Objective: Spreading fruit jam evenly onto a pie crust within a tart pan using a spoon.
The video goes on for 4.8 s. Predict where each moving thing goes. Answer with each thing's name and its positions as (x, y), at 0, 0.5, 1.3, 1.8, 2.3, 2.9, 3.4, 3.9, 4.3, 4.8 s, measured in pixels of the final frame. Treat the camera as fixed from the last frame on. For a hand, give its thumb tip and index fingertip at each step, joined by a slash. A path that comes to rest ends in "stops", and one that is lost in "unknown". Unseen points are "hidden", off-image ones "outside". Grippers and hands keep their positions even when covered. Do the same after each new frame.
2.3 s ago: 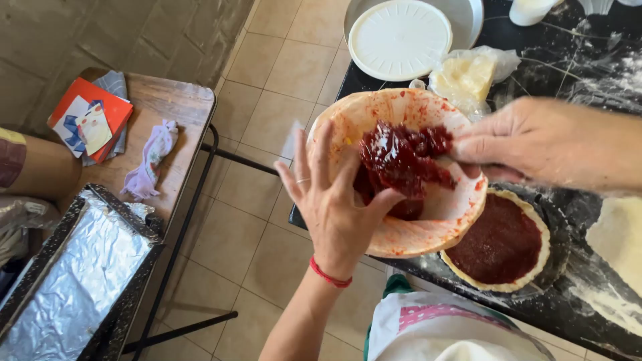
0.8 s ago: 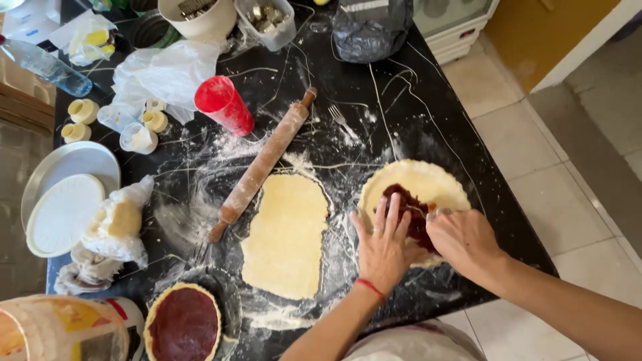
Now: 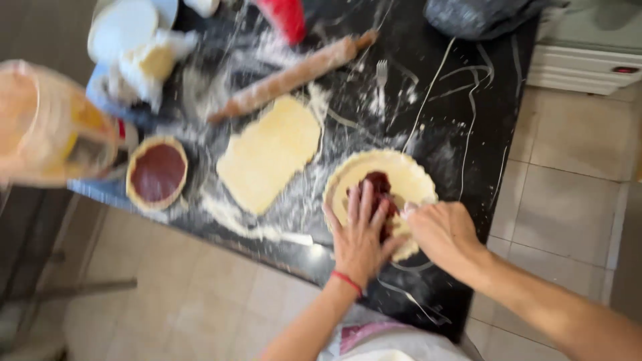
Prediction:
metal spoon: (398, 214) (357, 227) (314, 261) (325, 269) (327, 261) (332, 246) (306, 265) (306, 273) (309, 259) (304, 249)
large tart pan lined with pie crust: (380, 204) (343, 216) (313, 260) (308, 258) (307, 252) (309, 258) (302, 258) (314, 265) (309, 254) (303, 247)
left hand: (406, 237)/(385, 198) (334, 209)/(334, 204) (316, 307)/(293, 301) (323, 285)/(318, 287) (327, 283)/(307, 281) (352, 286)/(321, 286) (336, 291)/(301, 295) (333, 293)/(299, 290) (321, 282)/(289, 285) (307, 265)/(274, 267)
right hand: (420, 218)/(419, 216) (398, 229)/(379, 220) (336, 251)/(323, 251) (358, 244)/(328, 258) (357, 233)/(329, 253) (346, 223)/(333, 230) (335, 247)/(312, 259) (328, 247)/(307, 256) (331, 240)/(318, 246) (339, 241)/(313, 243)

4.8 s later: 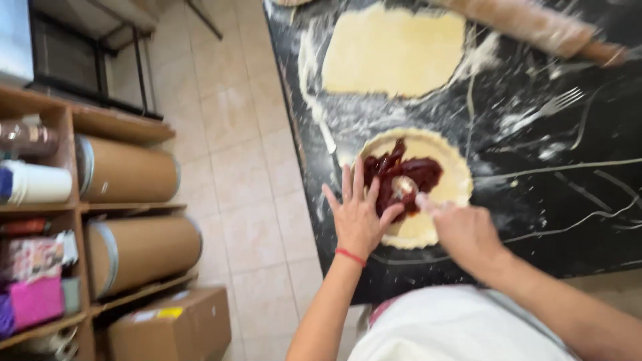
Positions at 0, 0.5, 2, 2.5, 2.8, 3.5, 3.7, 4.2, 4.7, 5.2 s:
metal spoon: (409, 191) (409, 197) (406, 195) (400, 200) (398, 186) (398, 200) (397, 192) (406, 217) (407, 226) (402, 234)
large tart pan lined with pie crust: (412, 188) (415, 198) (418, 209) (419, 204) (416, 200) (421, 206) (421, 204) (414, 217) (414, 207) (419, 205)
left hand: (400, 203)/(374, 176) (383, 202)/(379, 182) (381, 214)/(379, 188) (375, 205)/(375, 182) (378, 204)/(377, 181) (377, 225)/(375, 203) (374, 223)/(378, 198) (379, 238)/(374, 221) (376, 230)/(374, 224) (376, 232)/(372, 221)
right hand: (443, 215)/(420, 194) (446, 212)/(421, 191) (439, 211)/(418, 196) (432, 215)/(415, 201) (435, 203)/(413, 186) (430, 201)/(414, 193) (425, 206)/(408, 197) (435, 219)/(427, 214) (455, 235)/(417, 222) (450, 243)/(409, 228)

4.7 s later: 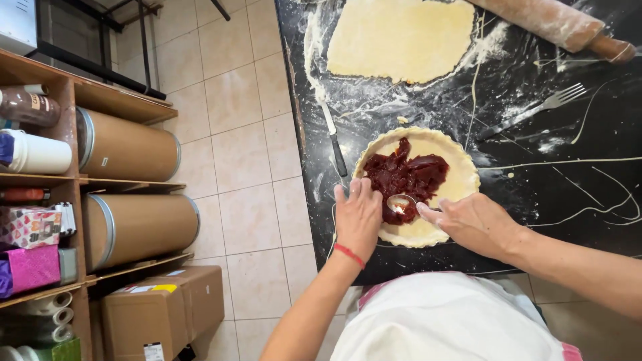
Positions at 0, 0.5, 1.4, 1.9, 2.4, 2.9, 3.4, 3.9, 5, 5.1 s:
metal spoon: (406, 206) (401, 213) (405, 174) (428, 185) (421, 183) (429, 227) (425, 193) (423, 203) (395, 204) (398, 211)
large tart pan lined with pie crust: (415, 187) (420, 184) (413, 190) (414, 194) (417, 182) (416, 202) (421, 203) stops
left hand: (375, 207)/(373, 201) (374, 209)/(372, 198) (374, 209)/(369, 188) (401, 226)/(384, 195) (414, 202)/(394, 166) (392, 230)/(395, 199) (388, 225)/(385, 192) (385, 219)/(387, 189) (367, 215)/(357, 181) (366, 214)/(354, 180)
right hand: (453, 216)/(417, 202) (448, 224)/(409, 207) (441, 188)/(420, 177) (472, 208)/(439, 185) (450, 207)/(436, 190) (478, 227)/(435, 215) (455, 207)/(440, 197) (450, 214)/(449, 211) (423, 220)/(407, 208) (426, 216)/(407, 206)

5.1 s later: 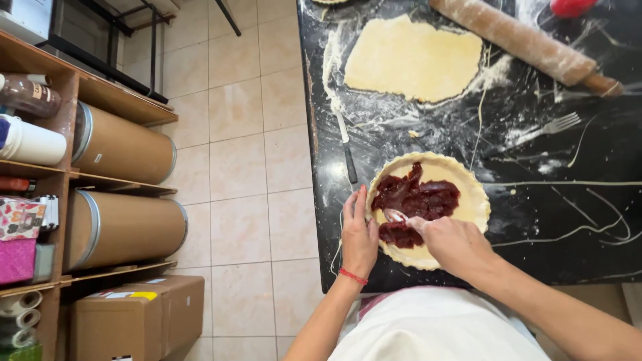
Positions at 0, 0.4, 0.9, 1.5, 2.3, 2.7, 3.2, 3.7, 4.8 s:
metal spoon: (401, 218) (396, 194) (413, 193) (399, 207) (414, 213) (408, 213) (415, 229) (407, 220) (409, 203)
large tart pan lined with pie crust: (428, 211) (430, 208) (430, 207) (409, 211) (426, 210) (429, 210) (431, 211) (428, 212) (426, 213)
left hand: (370, 218)/(362, 184) (369, 213)/(360, 180) (369, 215)/(359, 183) (359, 220)/(347, 197) (408, 229)/(385, 209) (393, 233)/(383, 212) (385, 234)/(361, 204) (380, 233)/(359, 202) (390, 229)/(377, 206)
right hand: (429, 224)/(410, 214) (421, 212)/(404, 198) (437, 218)/(428, 212) (426, 217)/(414, 200) (453, 216)/(422, 204) (453, 216)/(415, 210) (463, 221)/(419, 219) (445, 213)/(418, 209) (436, 209)/(421, 200)

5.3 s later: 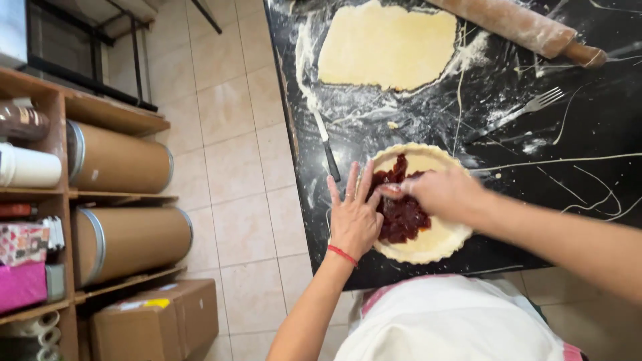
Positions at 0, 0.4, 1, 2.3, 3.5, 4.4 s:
metal spoon: (396, 191) (402, 215) (407, 221) (436, 186) (434, 220) (420, 199)
large tart pan lined with pie crust: (419, 203) (415, 207) (412, 203) (419, 209) (421, 212) (426, 214)
left hand: (375, 212)/(376, 184) (375, 220)/(379, 195) (371, 193)/(387, 183) (335, 216)/(347, 186) (385, 237)/(385, 212) (399, 245)/(393, 216)
right hand: (419, 192)/(415, 191) (421, 215)/(416, 215) (442, 230)/(428, 222) (469, 204)/(441, 184) (460, 239)/(451, 222) (447, 220)/(433, 202)

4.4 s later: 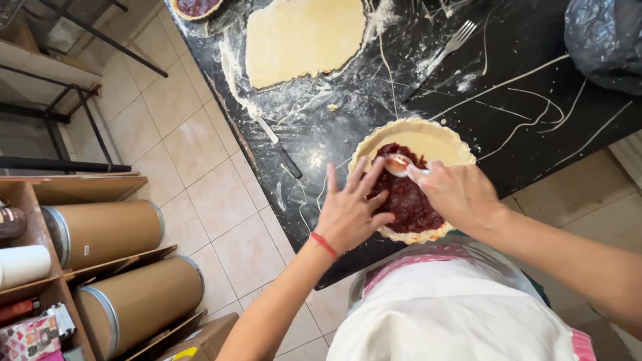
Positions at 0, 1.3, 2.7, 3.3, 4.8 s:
metal spoon: (402, 167) (395, 192) (392, 196) (400, 174) (419, 164)
large tart pan lined with pie crust: (412, 180) (422, 178) (422, 177) (418, 183) (423, 172)
left hand: (394, 219)/(382, 192) (371, 179)/(380, 151) (365, 165)/(358, 132) (364, 167)/(346, 136) (379, 194)/(367, 174)
right hand: (434, 180)/(416, 166) (425, 205)/(403, 190) (424, 203)/(405, 190) (430, 172)/(403, 169) (448, 176)/(431, 163)

